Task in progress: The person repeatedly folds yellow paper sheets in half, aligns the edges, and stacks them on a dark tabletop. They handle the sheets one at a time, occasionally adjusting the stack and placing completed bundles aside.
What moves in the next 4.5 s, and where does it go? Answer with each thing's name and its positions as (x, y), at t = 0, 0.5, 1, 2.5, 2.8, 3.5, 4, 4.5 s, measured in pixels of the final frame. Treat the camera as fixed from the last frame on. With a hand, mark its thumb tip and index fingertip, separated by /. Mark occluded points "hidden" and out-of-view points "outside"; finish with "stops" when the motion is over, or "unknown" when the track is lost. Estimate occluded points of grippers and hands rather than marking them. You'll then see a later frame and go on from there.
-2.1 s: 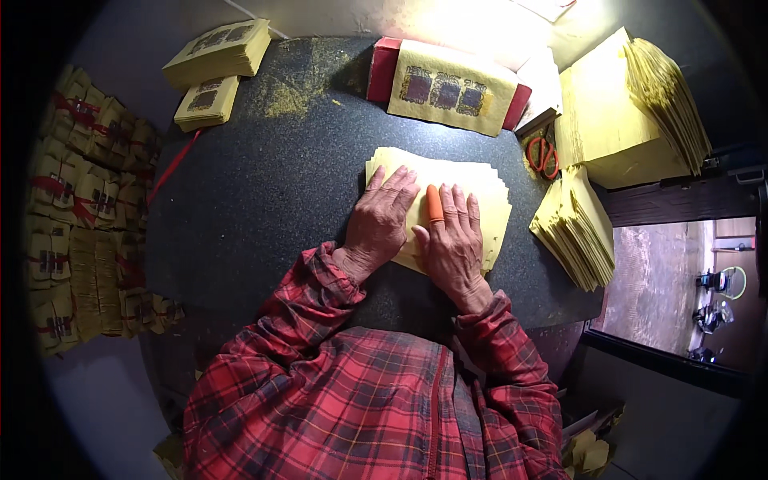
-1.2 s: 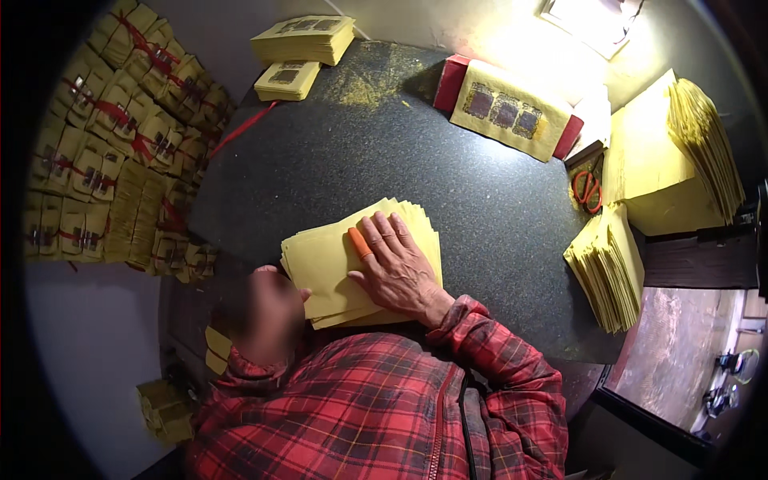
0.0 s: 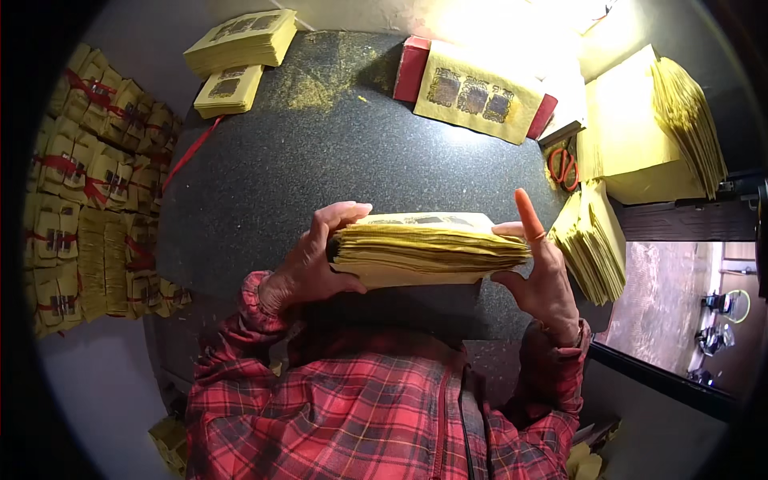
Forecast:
stack of folded yellow paper sheets: (426, 250) (417, 259) (426, 241) (422, 304) (424, 297) (421, 310) (417, 309) (416, 306)
left hand: (370, 288)/(355, 206) (380, 278)/(380, 241) (391, 261)/(386, 229) (306, 261)/(362, 248) (314, 239)/(362, 214) (355, 230)/(375, 223) (331, 223)/(388, 211) (333, 230)/(388, 207)
right hand: (492, 276)/(521, 192) (480, 276)/(456, 218) (503, 251)/(474, 204) (546, 273)/(492, 250) (516, 257)/(501, 225) (497, 261)/(497, 226) (397, 351)/(400, 262) (389, 362)/(376, 277)

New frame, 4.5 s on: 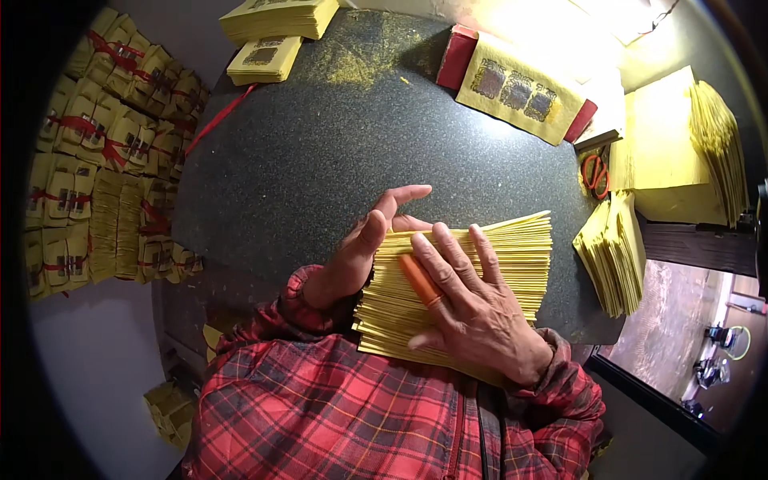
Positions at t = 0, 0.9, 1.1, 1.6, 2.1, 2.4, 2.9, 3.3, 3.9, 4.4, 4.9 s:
stack of folded yellow paper sheets: (446, 295) (452, 297) (451, 302) (448, 311) (441, 319) (441, 315) (436, 305) (427, 249) (478, 202) (509, 233) (462, 290)
left hand: (372, 207)/(425, 190) (360, 220)/(408, 202) (362, 218)/(411, 204) (415, 339)/(451, 268) (418, 370)/(439, 291) (421, 369)/(435, 304) (402, 332)/(444, 287) (393, 266)/(416, 233) (455, 234)/(457, 205) (460, 222)/(473, 142) (391, 249)/(379, 209)
right hand: (410, 351)/(408, 260) (567, 257)/(528, 234) (552, 264)/(525, 241) (449, 370)/(458, 301) (455, 367)/(449, 310) (465, 346)/(457, 288) (505, 308)/(499, 264) (522, 259)/(555, 203) (499, 260)/(519, 214) (542, 283)/(540, 236) (524, 310)/(528, 237)

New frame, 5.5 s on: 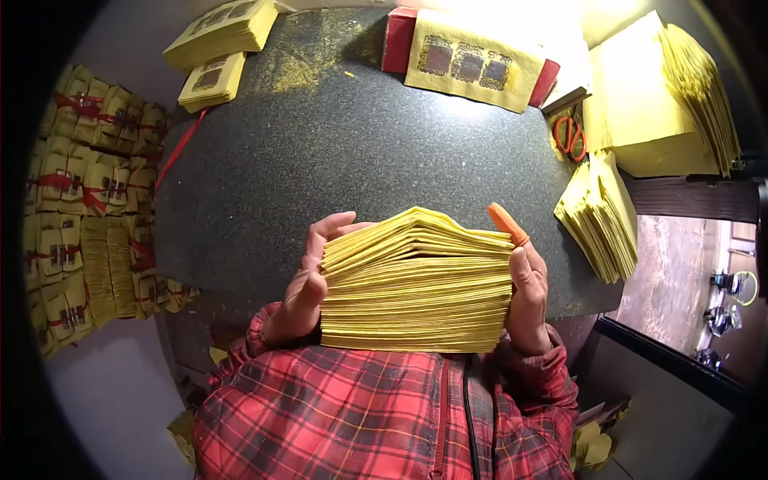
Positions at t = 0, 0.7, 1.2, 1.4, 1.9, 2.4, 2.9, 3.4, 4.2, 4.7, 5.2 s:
stack of folded yellow paper sheets: (415, 286) (399, 303) (405, 297) (410, 298) (420, 293) (416, 301) (412, 314) (412, 317) (410, 216) stops
left hand: (313, 281)/(349, 210) (336, 249)/(372, 221) (321, 242)/(376, 218) (319, 241)/(373, 221) (299, 227)/(365, 215) (299, 245)/(363, 233) (309, 271)/(369, 263) (347, 322)/(359, 285) (349, 216)/(361, 212) (351, 220)/(342, 177) (403, 213)/(402, 170)
right hand: (519, 248)/(498, 209) (440, 303)/(443, 226) (397, 343)/(382, 265) (418, 318)/(417, 241) (547, 218)/(475, 203) (549, 250)/(483, 231) (511, 295)/(483, 271) (483, 351)/(469, 308) (385, 229)/(374, 188) (440, 196)/(441, 160) (437, 195)/(437, 159)

